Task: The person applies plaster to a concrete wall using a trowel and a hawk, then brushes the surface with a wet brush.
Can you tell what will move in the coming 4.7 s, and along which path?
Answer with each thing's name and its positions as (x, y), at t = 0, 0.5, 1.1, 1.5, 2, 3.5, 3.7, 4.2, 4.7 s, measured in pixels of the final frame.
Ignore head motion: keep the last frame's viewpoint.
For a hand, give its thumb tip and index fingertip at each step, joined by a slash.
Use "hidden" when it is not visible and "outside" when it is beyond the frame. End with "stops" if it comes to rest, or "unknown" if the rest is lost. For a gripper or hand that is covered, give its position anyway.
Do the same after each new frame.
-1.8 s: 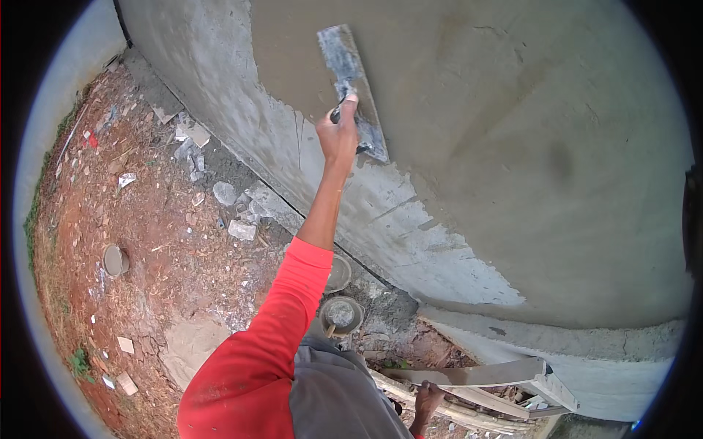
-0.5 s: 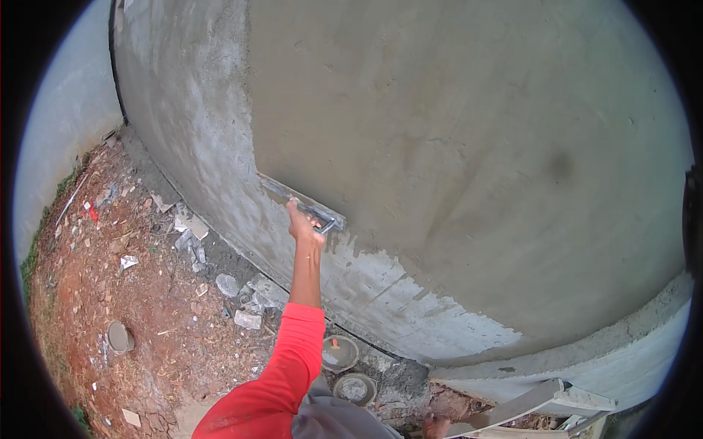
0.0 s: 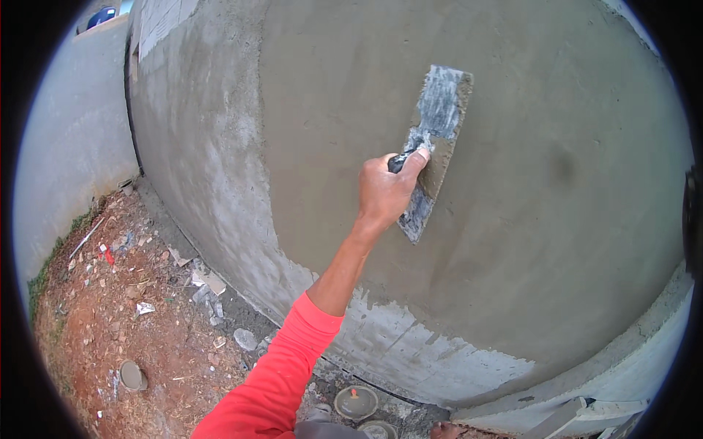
rectangular steel plastering trowel: (435, 148) (349, 87) (330, 147) (344, 251) (384, 268) (320, 396) (305, 403) (289, 434) (285, 432)
water bucket with orange-handled brush: (356, 403) (356, 403) (356, 403) (356, 403) (356, 403) (356, 403) (356, 403) (356, 403) (327, 393)
left hand: (407, 146)/(395, 172) (334, 80)/(329, 99) (324, 149)/(314, 169) (346, 259)/(346, 273) (380, 269)/(379, 289) (311, 385)/(315, 395) (298, 395)/(303, 402) (281, 430)/(287, 434) (278, 430)/(287, 431)
right hand: (436, 422)/(443, 424) (439, 425)/(442, 429) outside outside outside outside outside (381, 403)/(390, 399) (334, 383)/(335, 386)

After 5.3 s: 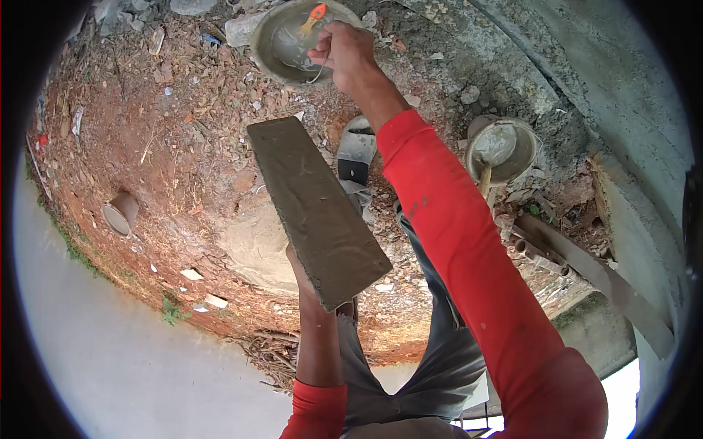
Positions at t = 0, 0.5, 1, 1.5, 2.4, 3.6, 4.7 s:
rectangular steel plastering trowel: (316, 212) (334, 181) (462, 97) (520, 103) (510, 94) (512, 105) (514, 93)
water bucket with orange-handled brush: (301, 42) (329, 35) stops
pointed trowel with wooden handle: (492, 179) (492, 179) (477, 162) (533, 176) (488, 152) (511, 155) (513, 168)
left hand: (303, 231)/(316, 212) (320, 195)/(336, 185) (450, 83)/(459, 91) (522, 88)/(520, 99) (522, 79)/(512, 90) (524, 93)/(512, 105) (527, 78)/(514, 90)
right hand: (327, 23)/(320, 29) (481, 182)/(497, 181) (471, 155)/(469, 161) (525, 183)/(529, 182) (486, 154)/(487, 162) (506, 179)/(505, 177) (509, 170)/(507, 175)

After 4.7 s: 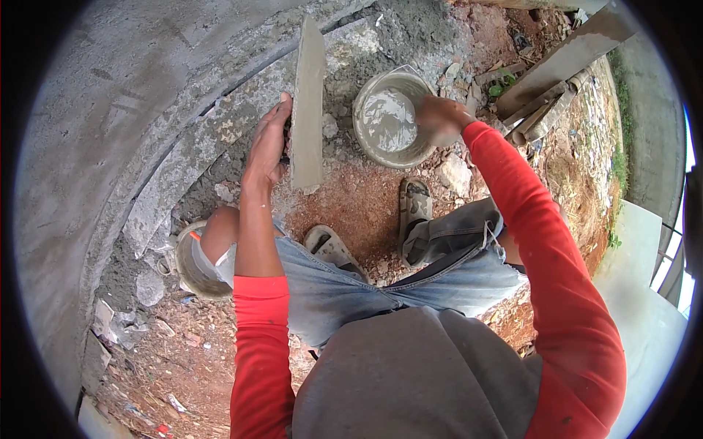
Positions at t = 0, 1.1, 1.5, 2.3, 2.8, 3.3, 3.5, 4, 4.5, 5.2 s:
rectangular steel plastering trowel: (308, 104) (317, 107) (323, 108) (317, 110) (304, 109) (332, 114) (381, 138) (408, 152) (401, 139) (402, 153)
pointed trowel with wooden handle: (422, 114) (414, 138) (398, 132) (394, 128) (398, 128) (415, 132) (430, 135) (435, 187) (434, 175) (427, 143)
left hand: (286, 87)/(308, 100) (295, 91)/(313, 101) (303, 88)/(319, 99) (298, 86)/(313, 99) (281, 89)/(295, 110) (314, 96)/(337, 106) (367, 131)/(386, 137) (395, 144)/(406, 143) (388, 136)/(404, 133) (388, 141)/(400, 142)
right hand: (424, 119)/(429, 123) (418, 134)/(432, 142) (408, 130)/(403, 147) (406, 140)/(405, 140) (422, 145)/(420, 138) (433, 149)/(438, 145) (432, 177)/(435, 171) (433, 230)/(443, 207) (424, 218)/(434, 201) (445, 188)/(443, 171)

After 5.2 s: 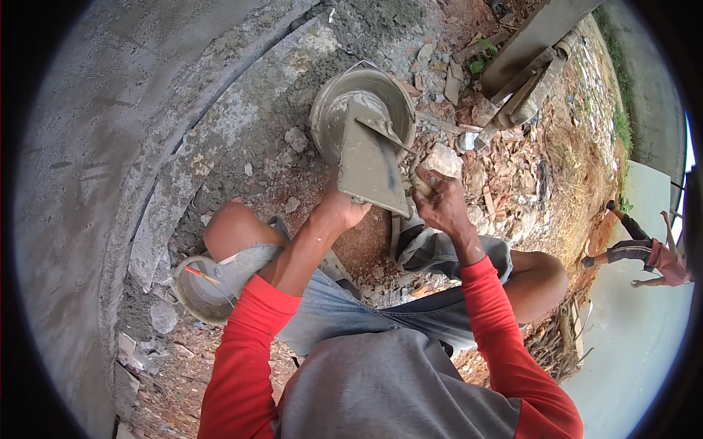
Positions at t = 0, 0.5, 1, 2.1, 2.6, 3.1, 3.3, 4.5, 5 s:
rectangular steel plastering trowel: (370, 159) (367, 168) (360, 159) (248, 129) (241, 134) (240, 139) (229, 145) (235, 139) (235, 135)
pointed trowel with wooden handle: (398, 143) (386, 161) (403, 172) (396, 130) (418, 129) (389, 66) (350, 97) (329, 83) (401, 83)
left hand: (352, 150)/(367, 147) (350, 154)/(363, 155) (346, 160)/(364, 149) (227, 137)/(241, 120) (220, 142)/(234, 124) (220, 151)/(233, 132) (213, 155)/(226, 138) (205, 147)/(225, 124) (205, 144)/(227, 124)
right hand: (424, 189)/(420, 170) (409, 213)/(407, 193) (440, 188)/(410, 202) (414, 122)/(412, 113) (456, 141)/(455, 126) (401, 101)/(409, 101) (379, 126)/(384, 113) (368, 60)/(360, 56) (440, 100)/(439, 90)

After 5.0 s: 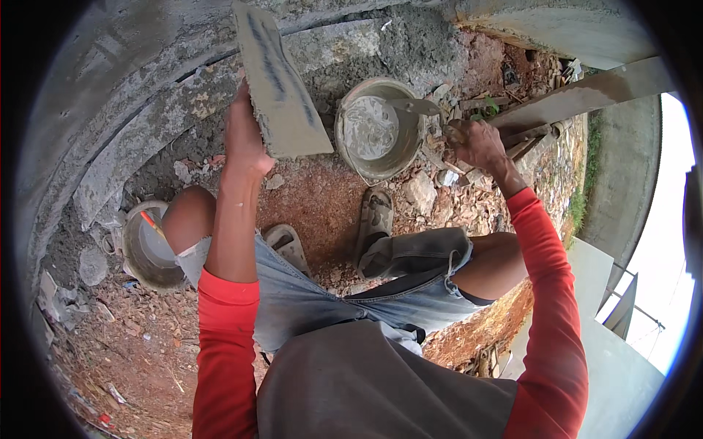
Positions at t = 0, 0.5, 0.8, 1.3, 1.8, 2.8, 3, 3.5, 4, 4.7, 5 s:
rectangular steel plastering trowel: (279, 83) (291, 81) (318, 85) (316, 87) (289, 84) (281, 92) (272, 89) (298, 85) (327, 96) (355, 104) (347, 108)
pointed trowel with wooden handle: (426, 109) (435, 192) (417, 201) (430, 173) (396, 143) (378, 124) (400, 121) (413, 112) (400, 111) (410, 128) (400, 142)
left hand: (247, 77)/(276, 69) (265, 72)/(289, 66) (292, 71)/(316, 69) (293, 79)/(315, 74) (263, 74)/(284, 66) (236, 78)/(258, 67) (236, 69)/(264, 60) (269, 70)/(294, 73) (321, 95)/(331, 95) (348, 101)/(356, 102) (335, 106)/(342, 104)
right hand: (454, 135)/(455, 127) (456, 199)/(460, 204) (447, 210)/(453, 222) (436, 195)/(437, 216) (381, 175)/(383, 188) (416, 144)/(412, 134) (433, 150)/(425, 134) (417, 120)/(419, 119) (411, 121)/(412, 120) (418, 140)/(421, 131) (403, 159)/(412, 157)

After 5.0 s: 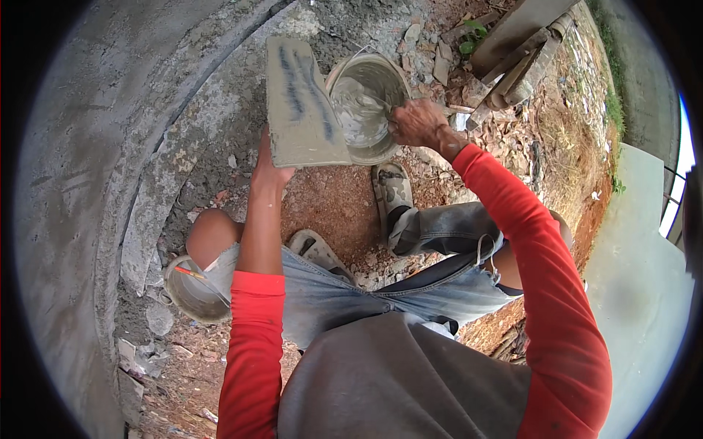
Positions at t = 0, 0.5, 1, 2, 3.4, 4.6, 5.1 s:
rectangular steel plastering trowel: (303, 104) (303, 112) (265, 113) (361, 101) (315, 90) outside hidden
pointed trowel with wooden handle: (386, 108) (370, 136) (357, 121) (405, 94) (383, 112) hidden (406, 152)
left hand: (288, 110)/(298, 102) (288, 122)/(298, 113) (264, 121)/(271, 111) (357, 99)/(398, 91) (307, 103)/(319, 84) (40, 160)/(50, 143) unknown
right hand: (395, 124)/(406, 118) (378, 144)/(386, 138) (380, 142)/(379, 158) (405, 166)/(414, 137) (403, 158)/(402, 132) outside unknown

